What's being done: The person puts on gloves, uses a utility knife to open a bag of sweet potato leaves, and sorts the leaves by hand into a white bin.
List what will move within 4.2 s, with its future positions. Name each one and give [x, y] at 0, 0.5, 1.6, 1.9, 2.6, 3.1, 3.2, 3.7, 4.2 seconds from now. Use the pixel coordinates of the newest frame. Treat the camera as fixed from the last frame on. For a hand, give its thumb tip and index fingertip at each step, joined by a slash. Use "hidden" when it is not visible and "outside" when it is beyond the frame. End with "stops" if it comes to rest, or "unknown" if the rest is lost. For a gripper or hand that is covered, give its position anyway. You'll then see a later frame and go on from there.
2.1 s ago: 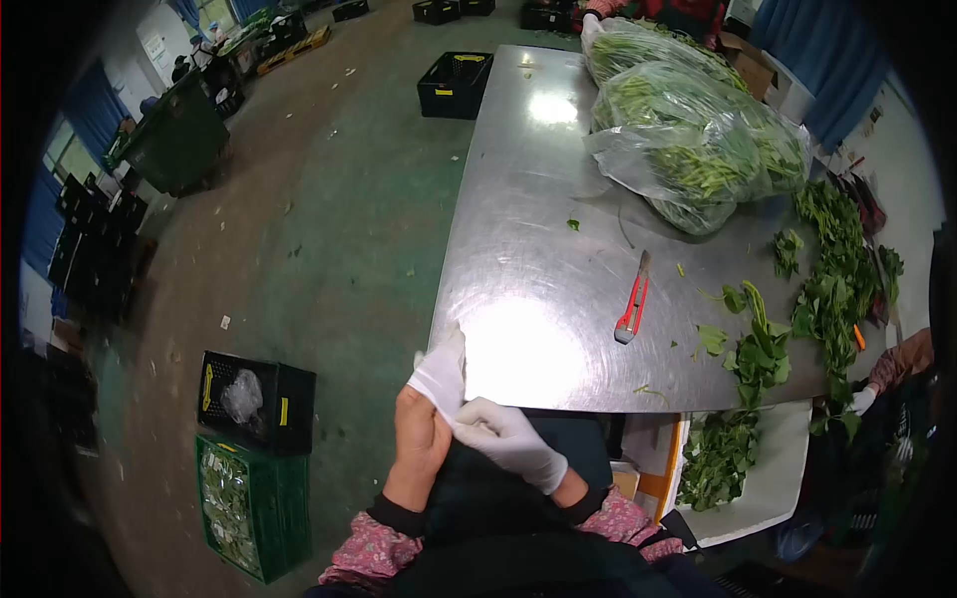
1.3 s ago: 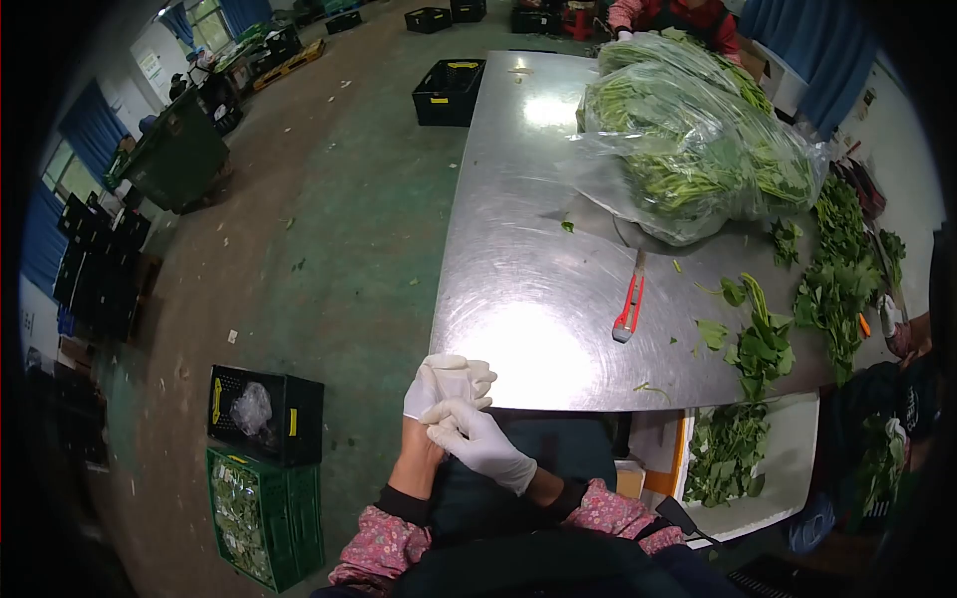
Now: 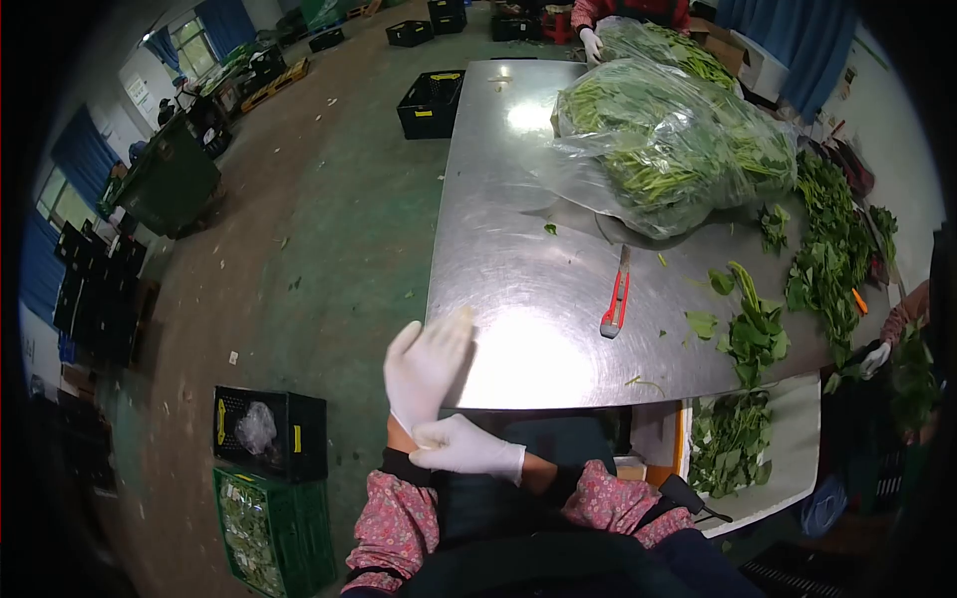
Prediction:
red utility knife: [618, 298] [618, 298] [618, 298] [618, 298] [620, 292] [671, 314] [691, 317] [702, 388] [695, 412]
left hand: [414, 330]/[441, 310] [366, 307]/[356, 273] [468, 315]/[483, 311] [520, 328]/[505, 309] [526, 342]/[517, 316] [543, 327]/[522, 302] [540, 330]/[520, 307] [538, 491]/[545, 468] [542, 519]/[560, 493]
right hand: [413, 455]/[441, 449] [406, 447]/[437, 447] [486, 418]/[483, 413] [618, 382]/[614, 373] [619, 286]/[639, 265] [663, 299]/[667, 293] [683, 306]/[686, 294] [688, 380]/[687, 372] [680, 410]/[680, 404]

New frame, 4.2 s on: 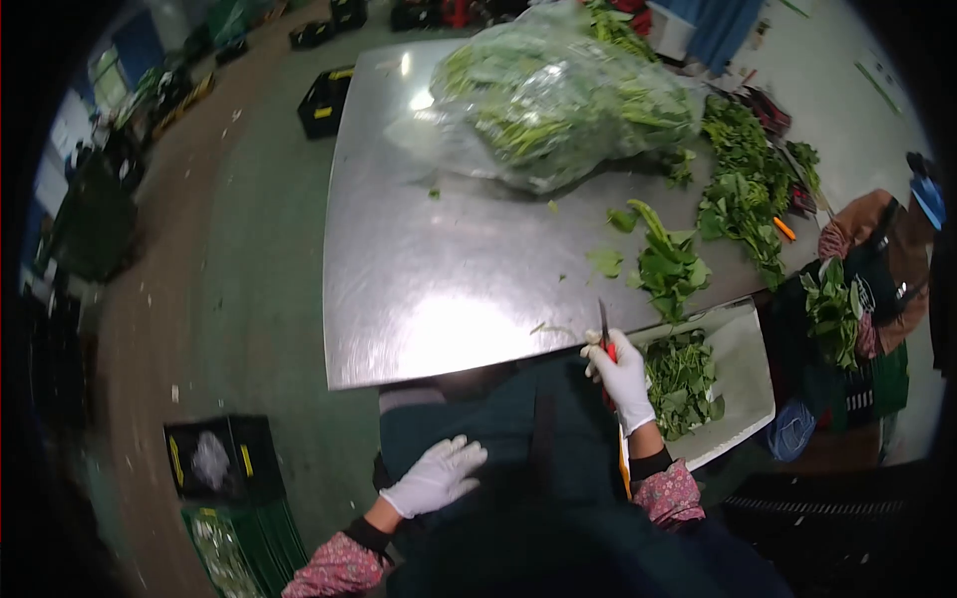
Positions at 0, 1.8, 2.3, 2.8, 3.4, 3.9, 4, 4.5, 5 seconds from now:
red utility knife: [609, 348] [638, 227] [600, 136] [561, 66] [597, 83] [620, 70] [601, 64] [713, 80] hidden
clear plastic bag of sweet potato leaves: [561, 105] [552, 70] [500, 95] [457, 120] [473, 93] [463, 104] [460, 100] [480, 96] [487, 97]
left hand: [473, 486]/[484, 455] [412, 197]/[407, 211] unknown
right hand: [590, 348]/[588, 342] [665, 186]/[661, 185] unknown

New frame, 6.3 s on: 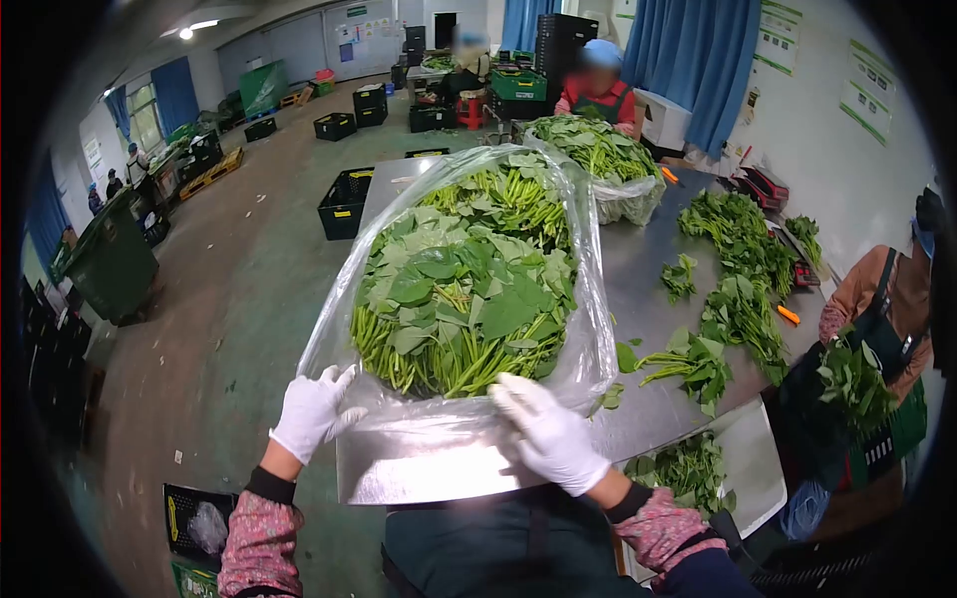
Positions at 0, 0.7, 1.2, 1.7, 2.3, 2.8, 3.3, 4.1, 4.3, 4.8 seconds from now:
red utility knife: hidden [520, 445] [586, 483] [607, 427] [598, 430] [603, 382] [608, 458] [378, 460] [390, 450] [405, 449]
left hand: [359, 411]/[346, 371] [323, 308]/[310, 269] [346, 384]/[345, 372] [470, 465]/[474, 450] [532, 471]/[544, 450] [536, 451]/[543, 428] [449, 430]/[443, 417] [385, 487]/[362, 459] [404, 478]/[380, 450] [414, 472]/[396, 447]
right hand: [527, 423]/[498, 385] [537, 459]/[529, 429] [576, 450]/[567, 429] [602, 378]/[598, 371] [596, 387]/[585, 381] [612, 338]/[612, 334] [612, 416]/[594, 417] [642, 376]/[642, 367] [644, 360]/[654, 347] [686, 412]/[702, 396]

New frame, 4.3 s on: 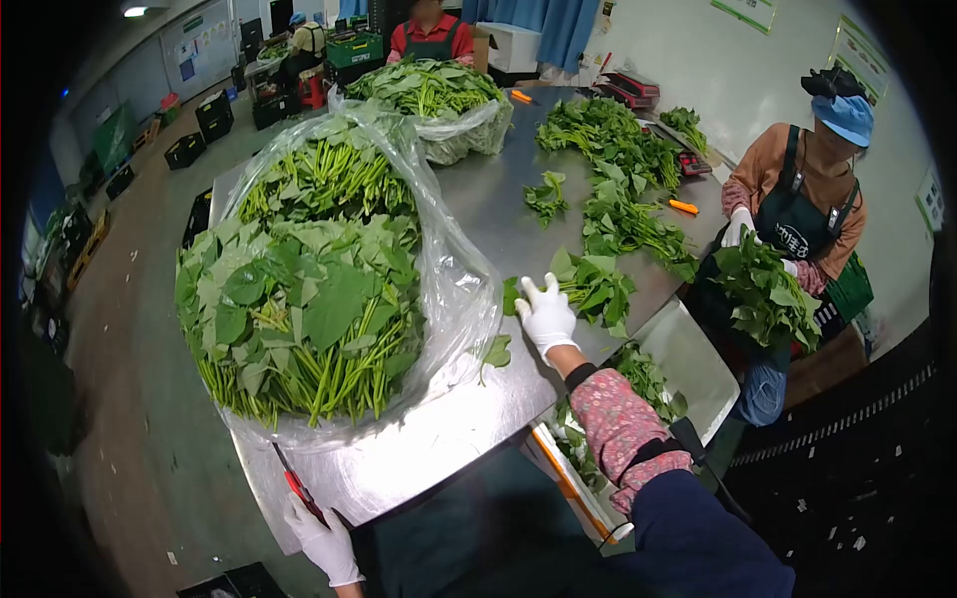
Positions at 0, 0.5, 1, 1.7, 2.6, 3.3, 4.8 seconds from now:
small bunch of sweet potato leaves: [592, 287] [600, 296] [514, 276] [503, 319] [516, 357] [353, 438] [429, 386]
left hand: [323, 513]/[287, 495] [327, 505]/[298, 487] [453, 459]/[455, 445] [495, 395]/[504, 392] [545, 408]/[544, 401] [408, 451]/[423, 435] [500, 431]/[503, 420]
right hand: [523, 304]/[530, 286] [593, 344]/[606, 321] [547, 340]/[546, 323] [542, 369]/[530, 380] [559, 418]/[554, 403] [522, 385]/[527, 375] [521, 431]/[518, 420]

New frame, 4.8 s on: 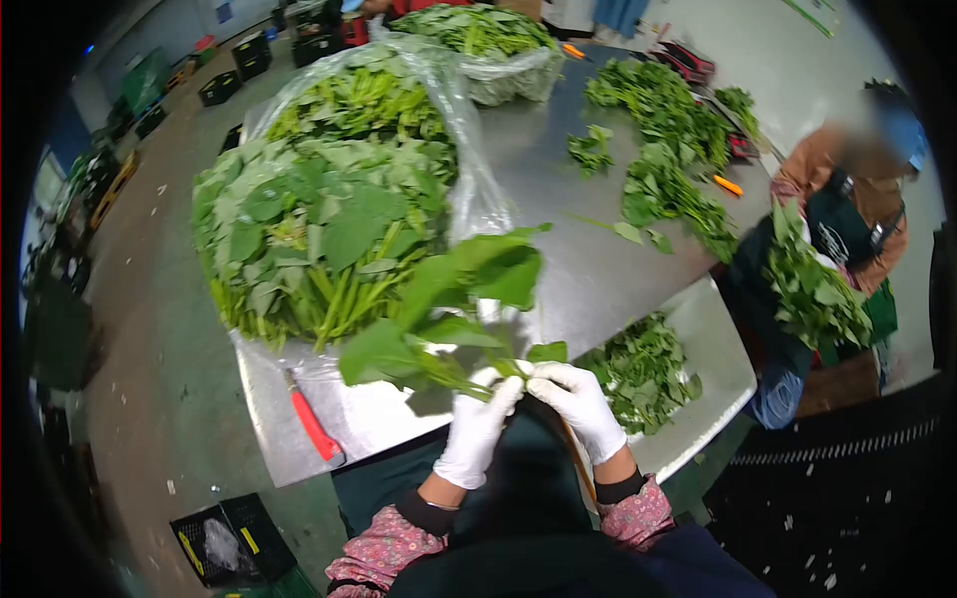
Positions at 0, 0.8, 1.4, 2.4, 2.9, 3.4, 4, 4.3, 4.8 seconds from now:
small bunch of sweet potato leaves: [446, 321] [179, 437] [230, 320] [470, 260] [315, 366] [347, 371] [381, 327] [367, 314] [346, 315]
large handful of sweet potato leaves: hidden [364, 260] [366, 248] [537, 235] [560, 247] [548, 246] stops
left hand: [515, 378]/[519, 366] [218, 429]/[233, 426] [289, 330]/[292, 315] [512, 323]/[524, 316] [372, 355]/[397, 345] [416, 372]/[436, 370] [458, 332]/[464, 322] [458, 317]/[461, 306] [451, 312]/[443, 298]
right hand: [536, 382]/[535, 370] [427, 385]/[409, 365] [352, 336]/[357, 308] [587, 289]/[597, 273] [584, 286]/[606, 262] [571, 285]/[589, 247] [565, 254]/[578, 260] [564, 247]/[569, 247] [474, 338]/[486, 339]

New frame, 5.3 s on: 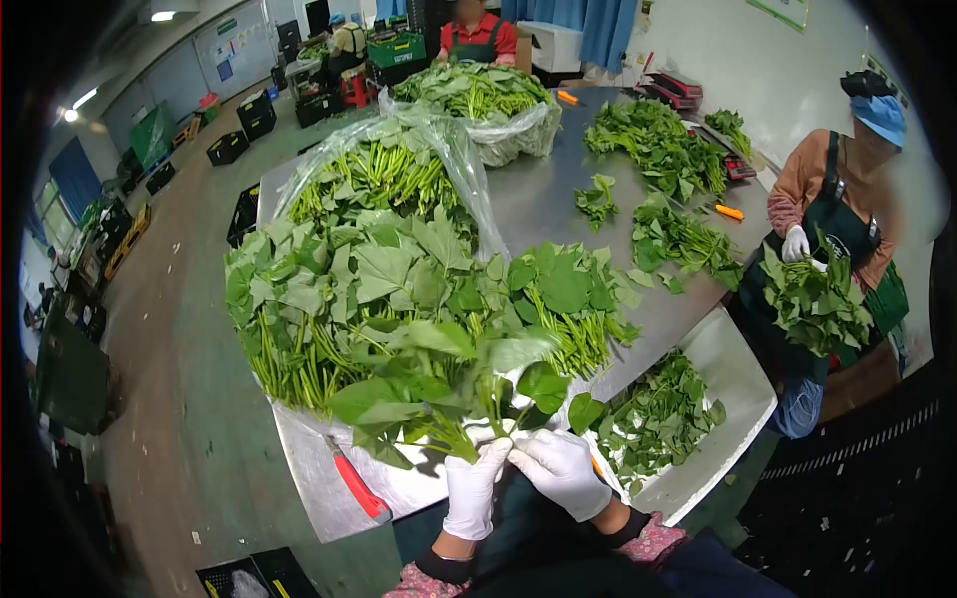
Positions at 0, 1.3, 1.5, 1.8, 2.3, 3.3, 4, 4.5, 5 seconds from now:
small bunch of sweet potato leaves: [411, 404] [481, 390] [473, 392] [401, 391] [388, 433] [437, 409] [475, 399] [422, 390] [474, 406]
left hand: [505, 439]/[500, 432] [547, 446]/[541, 442] [530, 446]/[525, 440] [438, 429]/[455, 426] [455, 437]/[467, 433] [511, 437]/[513, 434] [520, 431]/[521, 427] [481, 425]/[490, 420] [520, 433]/[524, 437]
right hand: [512, 455]/[519, 449] [562, 433]/[555, 417] [544, 442]/[544, 437] [623, 390]/[634, 377] [640, 304]/[641, 296] [537, 432]/[526, 433] [546, 420]/[537, 422] [631, 378]/[620, 373] [532, 435]/[531, 429]

